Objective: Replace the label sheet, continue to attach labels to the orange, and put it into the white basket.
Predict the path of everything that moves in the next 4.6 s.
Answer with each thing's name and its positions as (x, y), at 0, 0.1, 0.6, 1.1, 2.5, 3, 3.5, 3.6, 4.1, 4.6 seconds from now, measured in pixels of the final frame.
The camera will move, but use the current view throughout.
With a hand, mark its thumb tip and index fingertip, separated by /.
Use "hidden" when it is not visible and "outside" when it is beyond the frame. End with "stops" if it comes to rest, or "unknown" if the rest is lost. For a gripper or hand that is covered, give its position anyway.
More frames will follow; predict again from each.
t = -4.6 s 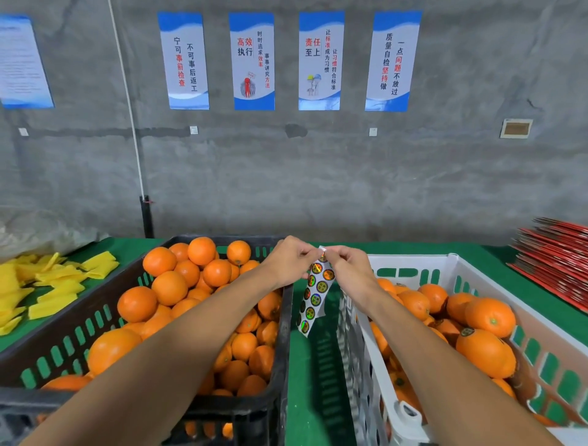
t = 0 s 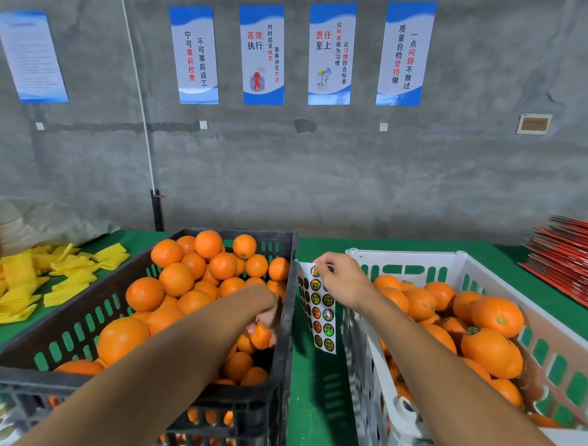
sheet of round holographic labels: (317, 306) (317, 302) (322, 316) (329, 276) (312, 275) (308, 282) (307, 285) stops
orange: (262, 335) (263, 311) (387, 240) (443, 312) stops
left hand: (267, 337)/(255, 330) (274, 318)/(264, 303) (370, 231)/(351, 223) (335, 263)/(331, 247) (266, 258)/(269, 267) (243, 301)/(247, 296) (254, 293)/(257, 298) (255, 290)/(259, 296) (248, 306)/(250, 297) (256, 304)/(250, 293)
right hand: (319, 262)/(312, 266) (320, 259)/(313, 262) (324, 266)/(320, 272) (336, 239)/(330, 259) (333, 249)/(326, 255) (327, 253)/(323, 257) (324, 253)/(320, 256) stops

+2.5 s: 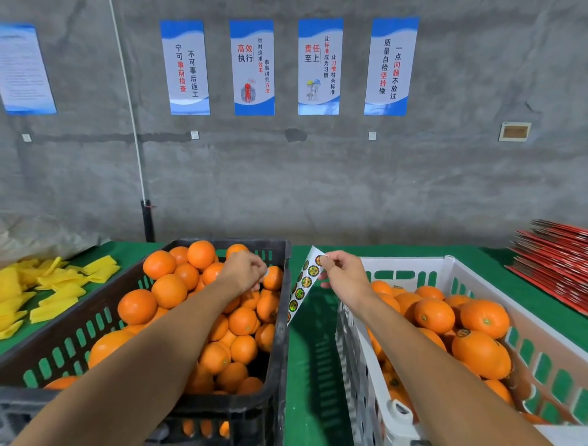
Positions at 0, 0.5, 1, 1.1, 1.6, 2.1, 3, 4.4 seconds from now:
sheet of round holographic labels: (305, 283) (302, 290) (300, 293) (300, 293) (300, 293) (300, 296) (300, 297) (325, 298)
orange: (243, 321) (243, 321) (243, 321) (243, 321) (243, 321) (246, 323) (246, 326) (437, 277)
left hand: (260, 267)/(262, 276) (237, 311)/(241, 306) (248, 302)/(251, 307) (249, 300)/(253, 306) (242, 316)/(244, 307) (250, 314)/(244, 303) (252, 329)/(252, 311) (326, 267)/(327, 252)
right hand: (325, 257)/(319, 263) (319, 260)/(316, 265) (317, 261)/(313, 264) (316, 261)/(313, 264) (315, 262)/(312, 266) (315, 263)/(311, 267) (312, 265)/(309, 269) (329, 249)/(320, 264)

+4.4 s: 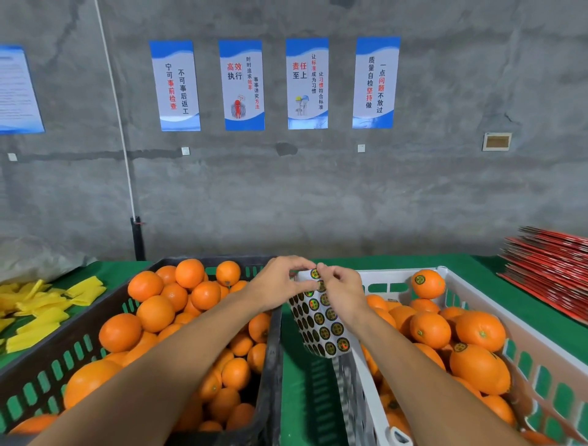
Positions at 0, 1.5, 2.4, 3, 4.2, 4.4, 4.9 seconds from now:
sheet of round holographic labels: (318, 315) (307, 332) (308, 330) (308, 337) (309, 340) (309, 343) (306, 338)
orange: (206, 295) (206, 295) (206, 295) (207, 295) (241, 245) (295, 244) (389, 295)
left hand: (318, 282)/(319, 267) (309, 277)/(312, 279) (214, 274)/(211, 282) (210, 287)/(215, 288) (257, 253)/(233, 237) (312, 251)/(292, 229) (311, 260)/(312, 256)
right hand: (321, 263)/(312, 280) (317, 273)/(313, 257) (314, 280)/(307, 270) (311, 283)/(303, 275) (310, 285)/(301, 278) (308, 289)/(299, 284) (321, 282)/(311, 277)

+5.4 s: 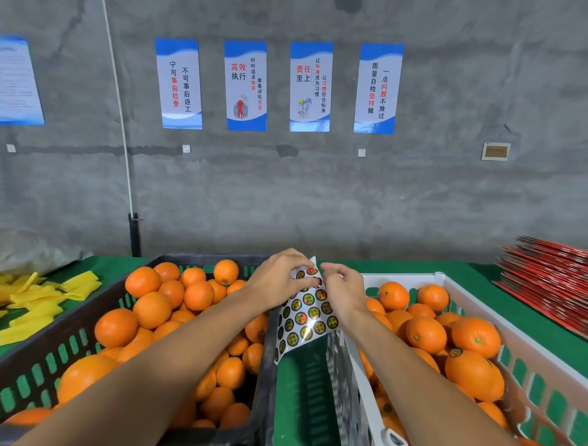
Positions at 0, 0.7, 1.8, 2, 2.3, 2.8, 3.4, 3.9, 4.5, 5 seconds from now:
orange: (198, 295) (198, 295) (198, 295) (198, 295) (198, 295) (203, 294) (302, 236) (424, 357) stops
left hand: (317, 279)/(314, 265) (305, 263)/(311, 270) (206, 268)/(210, 276) (202, 267)/(200, 276) (202, 273)/(198, 274) (214, 305)/(212, 278) (311, 246)/(299, 219) (311, 255)/(315, 256) (310, 265)/(315, 264) (310, 266)/(313, 264)
right hand: (328, 272)/(320, 263) (319, 269)/(318, 255) (317, 272)/(317, 260) (316, 274)/(315, 263) (311, 276)/(311, 265) (310, 277)/(311, 266) (311, 282)/(305, 277) (320, 278)/(313, 272) (319, 264)/(321, 258) (314, 264)/(317, 258)

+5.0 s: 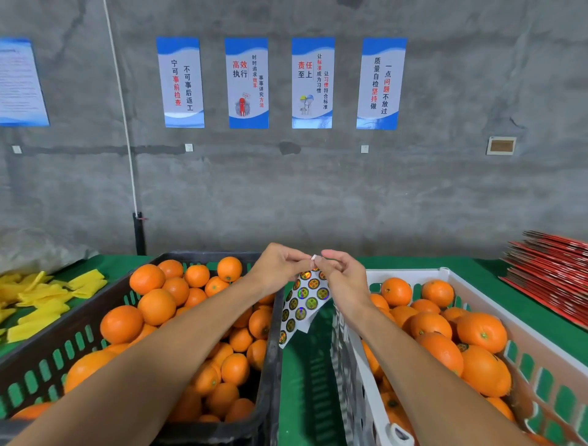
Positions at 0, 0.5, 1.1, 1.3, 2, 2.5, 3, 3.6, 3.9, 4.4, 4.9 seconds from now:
sheet of round holographic labels: (304, 299) (305, 295) (301, 307) (300, 308) (299, 310) (299, 313) stops
round holographic sticker: (313, 260) (287, 244) (230, 264) (231, 263) hidden hidden hidden (223, 263) (230, 269) stops
left hand: (313, 262)/(316, 260) (281, 245)/(285, 248) (228, 273)/(229, 257) (224, 277)/(229, 254) (227, 286)/(231, 259) (227, 290)/(225, 249) (225, 284)/(214, 252) (223, 269)/(222, 260) (227, 266)/(222, 259) (224, 267)/(229, 268) (227, 267)/(221, 271)
right hand: (317, 260)/(320, 254) (323, 266)/(322, 257) (316, 275)/(314, 268) (315, 275)/(314, 268) (312, 278)/(311, 268) (310, 279)/(310, 268) stops

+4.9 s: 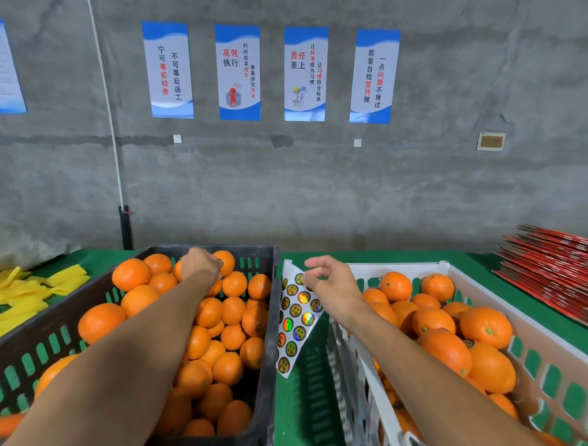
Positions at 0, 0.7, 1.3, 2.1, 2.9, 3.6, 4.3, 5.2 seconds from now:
sheet of round holographic labels: (297, 313) (298, 320) (296, 332) (302, 309) (305, 302) (299, 305) (297, 307) (298, 353)
orange: (222, 263) (226, 265) (365, 289) (365, 289) (365, 289) (365, 289) (365, 289) hidden
orange: hidden hidden (183, 296) (183, 296) (183, 296) (185, 297) (187, 298) (370, 285)
left hand: (219, 261)/(213, 266) (238, 271)/(213, 256) (343, 237)/(332, 234) (307, 271)/(309, 275) (301, 264)/(303, 264) (209, 293)/(209, 292) (205, 325)/(205, 292) (363, 265)/(348, 251)
right hand: (304, 274)/(305, 262) (303, 278)/(302, 265) (308, 283)/(302, 282) (317, 270)/(319, 260) (319, 263)/(316, 257) (312, 266)/(316, 258) (310, 268)/(313, 258) (308, 290)/(299, 280)

